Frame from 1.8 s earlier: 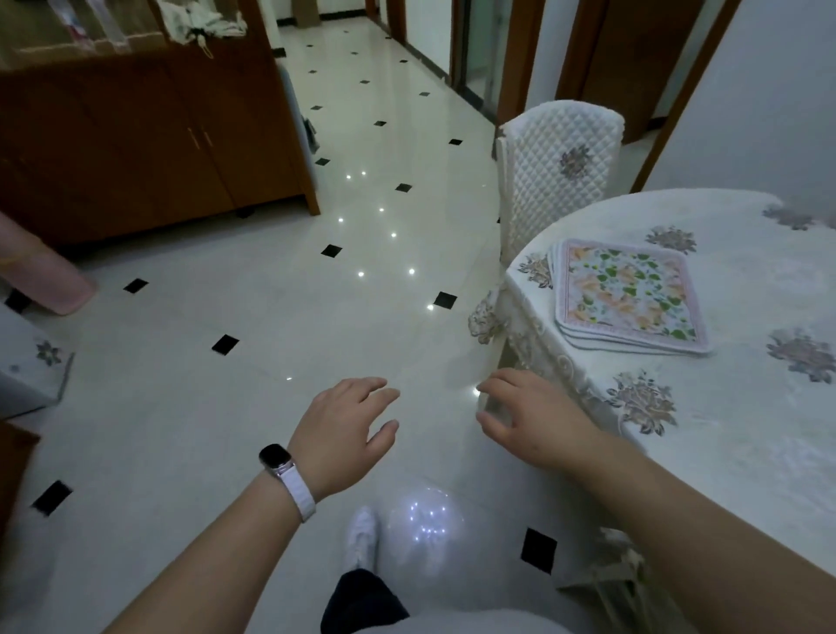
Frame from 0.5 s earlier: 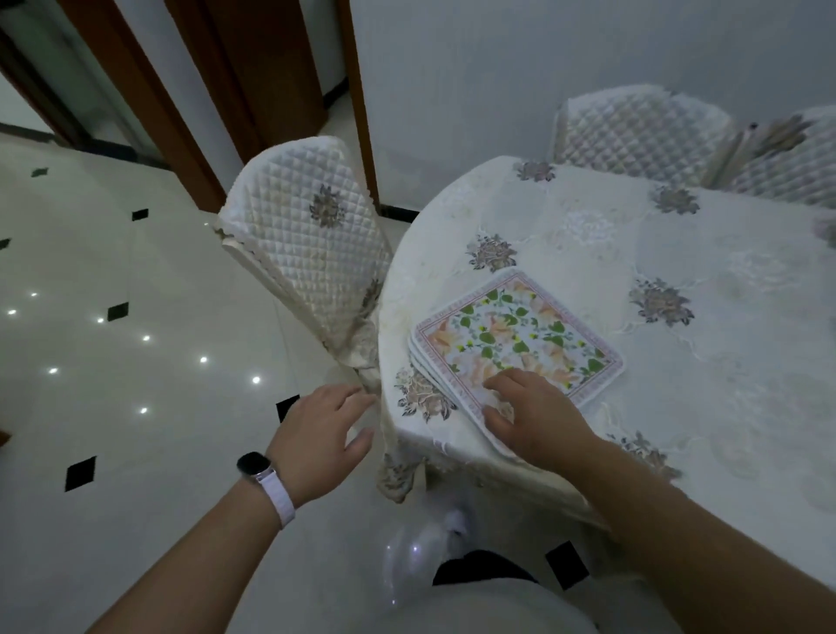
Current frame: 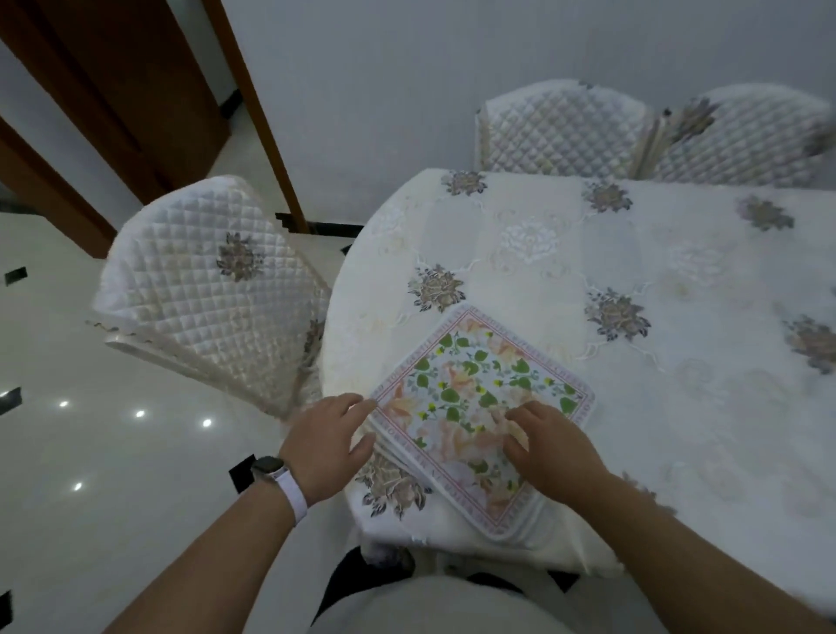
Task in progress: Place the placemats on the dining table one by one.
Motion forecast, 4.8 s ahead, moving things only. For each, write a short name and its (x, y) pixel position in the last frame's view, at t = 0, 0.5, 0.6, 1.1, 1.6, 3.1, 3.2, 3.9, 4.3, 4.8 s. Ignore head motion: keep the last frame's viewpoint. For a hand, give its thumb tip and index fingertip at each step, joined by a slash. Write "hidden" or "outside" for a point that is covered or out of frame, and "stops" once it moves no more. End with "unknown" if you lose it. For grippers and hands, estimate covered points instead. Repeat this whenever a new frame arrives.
placemat with peach lilies and green leaves: (478, 408) (479, 403) (476, 402) (468, 408) (482, 420) outside outside outside outside outside
left hand: (369, 437)/(369, 405) (401, 373)/(401, 378) (404, 367)/(402, 364) (391, 378)/(390, 372) (411, 391)/(419, 382) outside outside (822, 477)/(831, 472) (822, 524)/(827, 513) (819, 524)/(827, 515)
right hand: (504, 436)/(505, 416) (514, 469)/(536, 458) (512, 467)/(537, 460) (511, 472)/(511, 480) (516, 512)/(518, 492) outside outside outside outside outside

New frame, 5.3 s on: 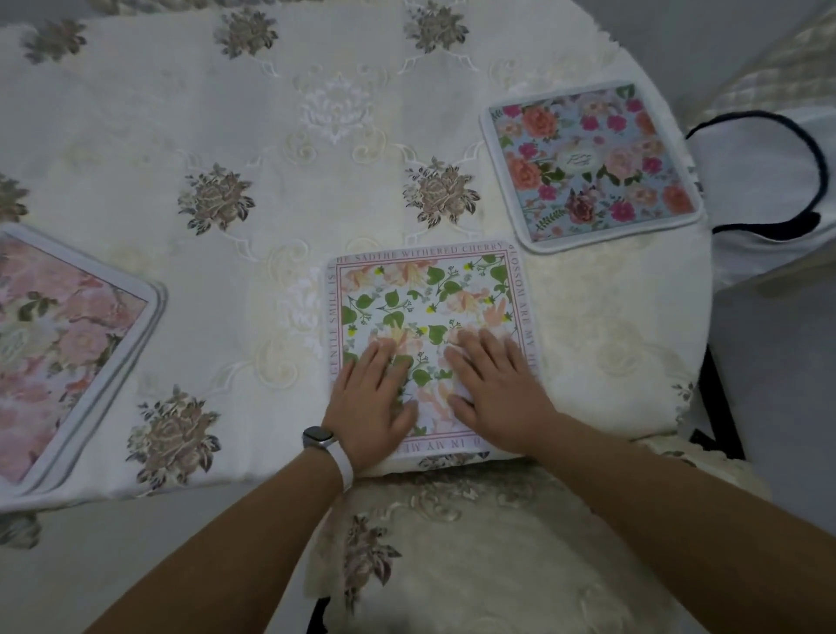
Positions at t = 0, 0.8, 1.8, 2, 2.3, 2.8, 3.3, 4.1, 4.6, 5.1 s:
left hand: (412, 401)/(405, 356) (413, 274)/(404, 239) (419, 410)/(408, 352) (453, 432)/(442, 362) (448, 422)/(436, 356) (341, 402)/(312, 357) (275, 535)/(255, 495) outside outside outside
right hand: (453, 395)/(453, 350) (422, 269)/(424, 231) (457, 377)/(468, 327) (438, 397)/(448, 345) (450, 411)/(455, 354) (509, 382)/(523, 331) (445, 416)/(430, 379) outside outside outside

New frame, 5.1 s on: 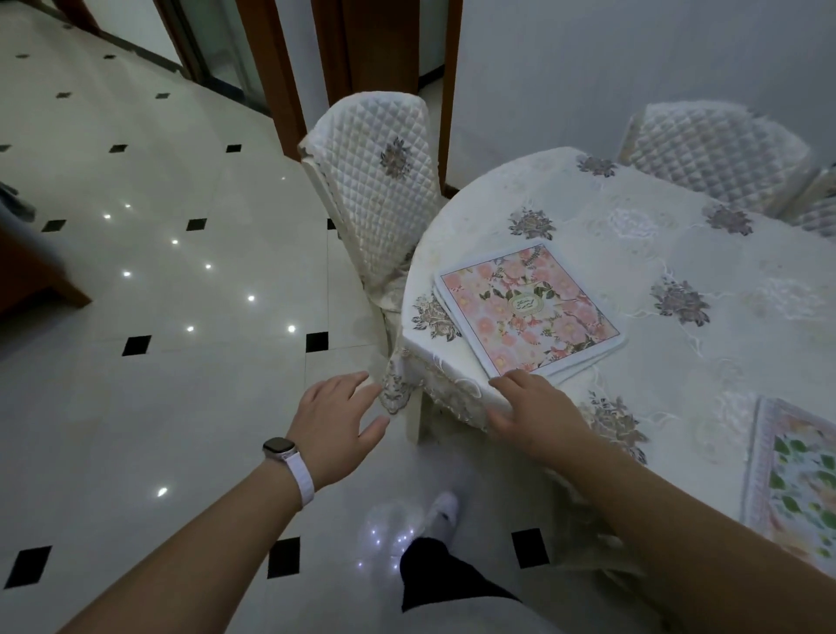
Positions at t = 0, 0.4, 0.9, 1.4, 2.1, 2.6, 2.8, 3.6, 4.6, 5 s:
pink rose placemat: (526, 310) (526, 310) (526, 310) (521, 313) (521, 317) (521, 310) (522, 301) (378, 222) (209, 150) (219, 105)
left hand: (384, 416)/(378, 389) (423, 317)/(422, 297) (470, 284)/(471, 276) (470, 251)/(476, 246) (494, 251)/(493, 251) (486, 252)/(489, 252) (483, 244)/(484, 245) (318, 190)/(318, 185) (145, 139)/(144, 138) (161, 88)/(161, 86)
right hand: (486, 406)/(490, 382) (514, 342)/(520, 329) (546, 337)/(558, 337) (540, 337)/(555, 346) (567, 341)/(576, 358) (564, 340)/(567, 340) (569, 330)/(573, 332) (415, 229)/(419, 223) (238, 128)/(241, 123) (250, 87)/(254, 84)

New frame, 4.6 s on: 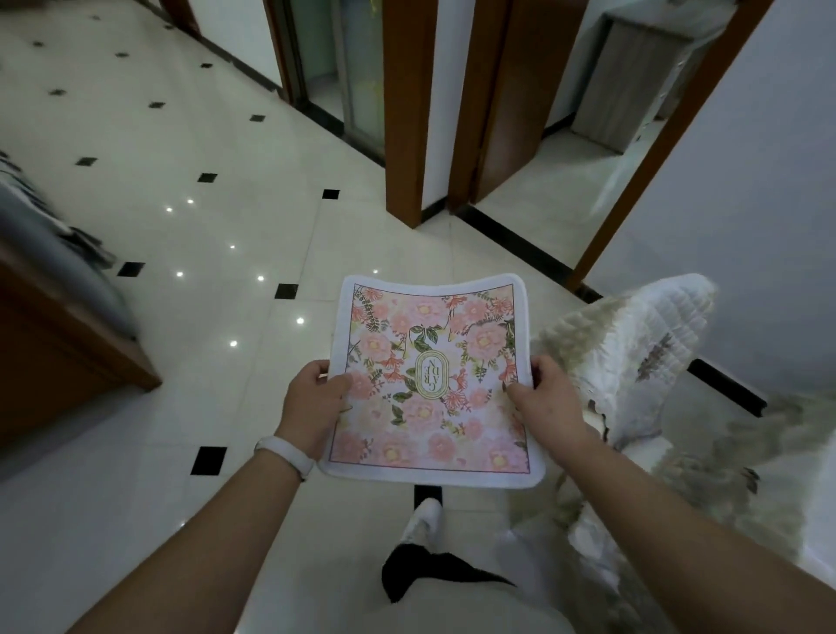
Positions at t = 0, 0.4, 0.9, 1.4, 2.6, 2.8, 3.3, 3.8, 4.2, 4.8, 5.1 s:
pink rose placemat: (432, 376) (439, 267) (506, 223) (543, 176) (818, 198) outside outside outside outside outside outside
left hand: (350, 373)/(348, 368) (368, 260)/(368, 255) (452, 209)/(455, 207) (506, 157)/(509, 152) (784, 173)/(789, 170) outside outside outside outside outside outside
right hand: (509, 379)/(513, 366) (503, 273)/(508, 267) (559, 238)/(565, 234) (583, 199)/(588, 196) outside outside outside outside outside outside outside

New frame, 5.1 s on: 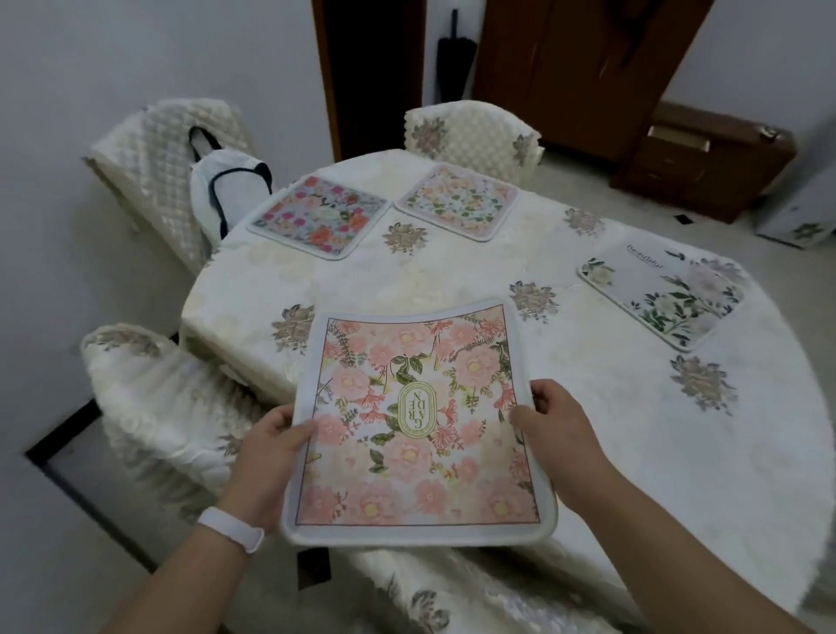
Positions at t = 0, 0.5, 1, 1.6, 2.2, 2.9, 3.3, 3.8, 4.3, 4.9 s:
pink rose placemat: (417, 413) (413, 395) (373, 345) (354, 336) (354, 333) (358, 347) (359, 346) (355, 335) (354, 335) (354, 327)
left hand: (313, 420)/(318, 412) (323, 378)/(327, 374) (303, 316)/(307, 312) (293, 303)/(295, 301) (302, 298)/(307, 289) (368, 288)/(381, 274) (366, 290)/(373, 270) (324, 329)/(335, 304) (318, 367)/(337, 341) (284, 351)/(297, 323)
right hand: (513, 408)/(510, 395) (503, 395)/(503, 384) (425, 355)/(429, 349) (398, 350)/(402, 347) (382, 342)/(404, 324) (371, 295)/(390, 280) (396, 302)/(421, 289) (360, 360)/(386, 340) (320, 366)/(347, 342) (380, 372)/(411, 359)

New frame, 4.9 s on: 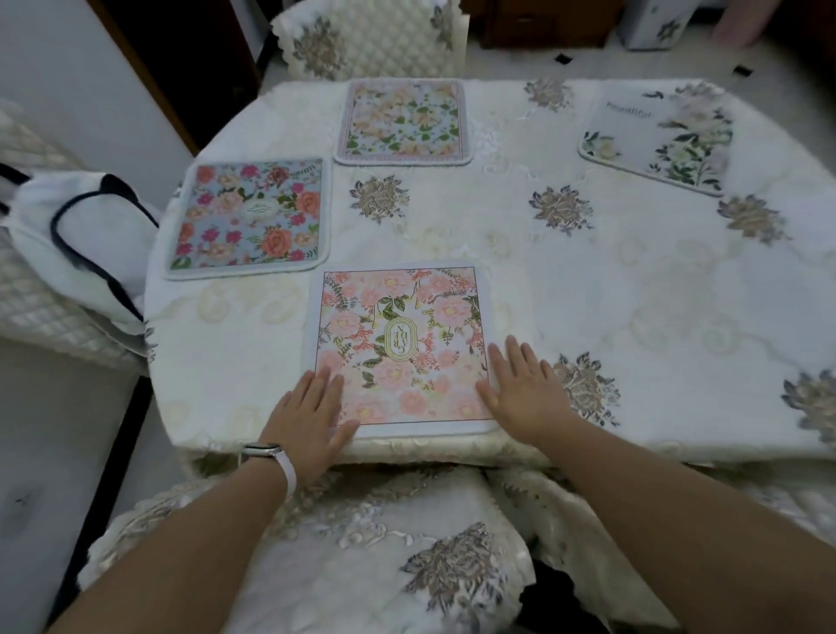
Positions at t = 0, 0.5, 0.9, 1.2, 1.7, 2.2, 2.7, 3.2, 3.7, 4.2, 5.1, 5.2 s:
left hand: (354, 418)/(335, 372) (439, 429)/(440, 408) (651, 443)/(638, 402) (778, 442)/(753, 396) (826, 415)/(803, 378) outside outside outside outside (812, 205)/(779, 192) (623, 131)/(589, 125) (625, 127)/(589, 124)
right hand: (481, 379)/(495, 342) (577, 416)/(564, 393) (769, 414)/(735, 379) outside outside outside outside outside outside outside (722, 157)/(719, 143) (721, 156)/(718, 145)

